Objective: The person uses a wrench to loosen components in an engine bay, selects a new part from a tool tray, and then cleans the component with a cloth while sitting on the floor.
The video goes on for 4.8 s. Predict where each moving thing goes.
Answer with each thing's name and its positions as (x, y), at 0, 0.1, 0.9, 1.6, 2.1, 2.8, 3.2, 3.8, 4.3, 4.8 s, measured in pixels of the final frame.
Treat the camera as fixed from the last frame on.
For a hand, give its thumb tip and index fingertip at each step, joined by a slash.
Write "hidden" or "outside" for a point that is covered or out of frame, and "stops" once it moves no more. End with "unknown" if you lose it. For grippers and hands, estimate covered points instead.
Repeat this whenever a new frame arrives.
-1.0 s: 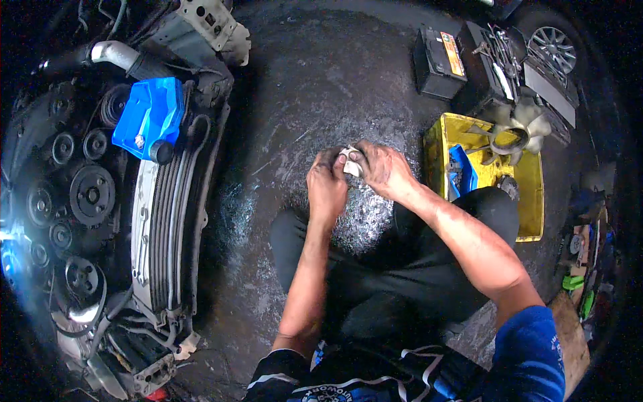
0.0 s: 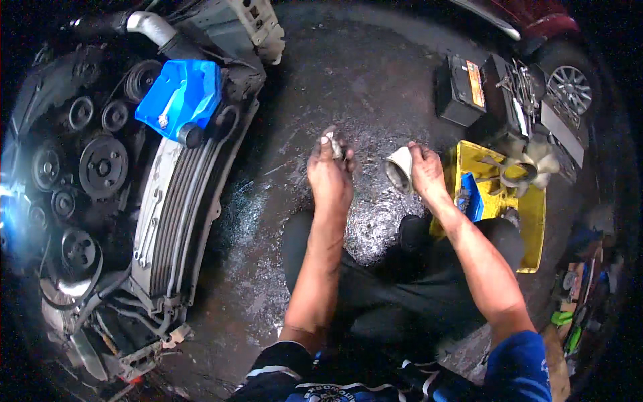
roll of masking tape: (400, 170) (398, 169) (386, 185) (382, 192) (301, 223) (183, 228) (148, 154) (163, 150) stops
blue cut-open plastic jug: (181, 99) (181, 99) (181, 99) (181, 99) (181, 99) (181, 99) (181, 99) (181, 99) (195, 86) (320, 32)
small tape-wrapped metal part: (335, 146) (324, 156) (212, 189) (199, 129) (194, 93) (194, 93) (194, 93) (194, 93) (194, 93) hidden
left hand: (320, 134)/(335, 134) (316, 142)/(333, 150) (191, 191)/(215, 197) (136, 128)/(134, 126) (318, 251)/(283, 223) (203, 236)/(172, 235) (164, 158)/(137, 161) (147, 195)/(132, 195) (154, 183)/(150, 184) (146, 190)/(142, 189)
right hand: (412, 142)/(412, 153) (413, 143)/(411, 151) (381, 165)/(391, 170) (380, 181)/(392, 179) (354, 214)/(349, 187) (362, 218)/(361, 196) (379, 212)/(380, 192) (342, 184)/(342, 151) (204, 109)/(220, 95) (341, 61)/(355, 36)

